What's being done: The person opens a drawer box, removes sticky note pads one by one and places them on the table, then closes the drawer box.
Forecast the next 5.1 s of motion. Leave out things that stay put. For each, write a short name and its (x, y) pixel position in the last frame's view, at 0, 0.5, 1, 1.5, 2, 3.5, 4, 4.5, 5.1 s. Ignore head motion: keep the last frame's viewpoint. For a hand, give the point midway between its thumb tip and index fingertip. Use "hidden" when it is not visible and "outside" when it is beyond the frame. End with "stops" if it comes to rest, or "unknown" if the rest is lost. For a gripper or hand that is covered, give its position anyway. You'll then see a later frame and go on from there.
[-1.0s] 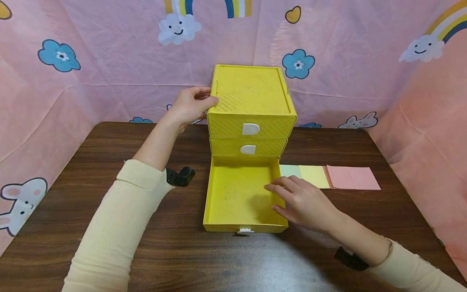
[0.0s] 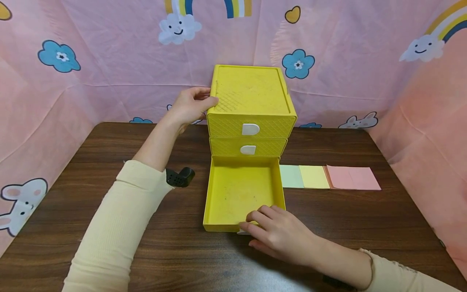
yellow plastic drawer with white handle: (245, 199) (245, 198) (245, 198) (245, 198) (245, 198) (247, 191) (247, 186) (247, 181) (245, 175)
right hand: (238, 233) (233, 242) (236, 239) (241, 230) (242, 229) (245, 215) (245, 205) (244, 195) (239, 184)

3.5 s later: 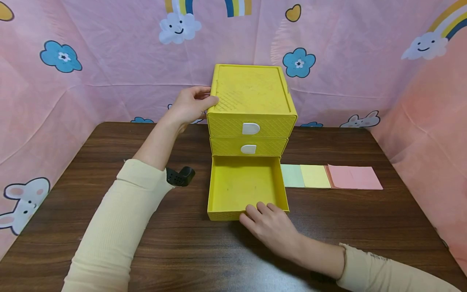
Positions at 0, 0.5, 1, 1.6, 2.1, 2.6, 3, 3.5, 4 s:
yellow plastic drawer with white handle: (247, 191) (247, 186) (247, 181) (246, 175) (245, 170) (245, 167) (245, 165) stops
right hand: (245, 214) (245, 204) (244, 195) (240, 184) (239, 175) (239, 168) (240, 164) stops

